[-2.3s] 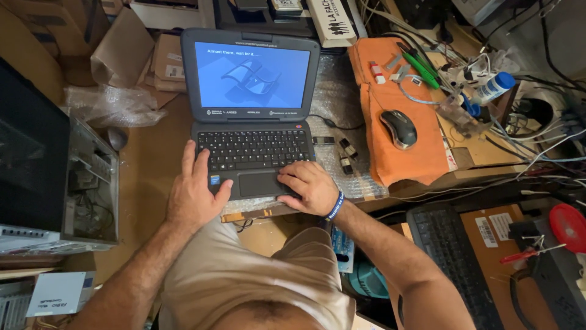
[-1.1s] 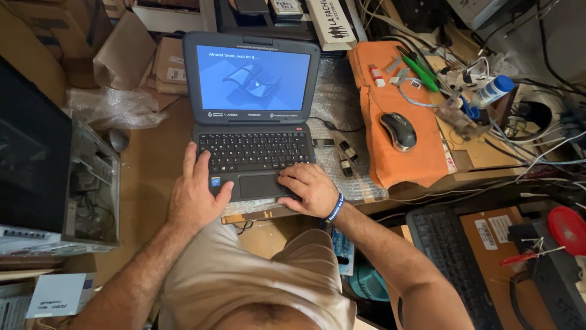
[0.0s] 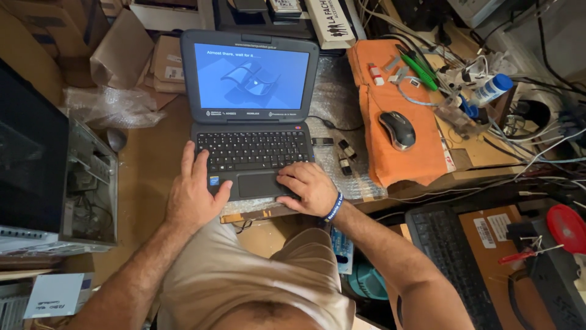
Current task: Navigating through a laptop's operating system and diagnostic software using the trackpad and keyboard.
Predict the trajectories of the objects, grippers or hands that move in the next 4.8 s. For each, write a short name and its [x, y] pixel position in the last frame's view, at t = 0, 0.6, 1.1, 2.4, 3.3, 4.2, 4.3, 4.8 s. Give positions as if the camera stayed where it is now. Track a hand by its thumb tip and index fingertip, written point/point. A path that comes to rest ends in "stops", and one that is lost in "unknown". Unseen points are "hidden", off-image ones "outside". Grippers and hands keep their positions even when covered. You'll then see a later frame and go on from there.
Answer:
left hand: [229, 185]/[206, 152] [229, 185]/[206, 152] [244, 193]/[234, 162] [249, 198]/[239, 168] [249, 198]/[239, 168] [249, 198]/[239, 168] [249, 198]/[239, 168] [250, 198]/[244, 172]
right hand: [277, 200]/[278, 180] [277, 199]/[278, 180] [277, 199]/[278, 179] [265, 206]/[252, 189] stops

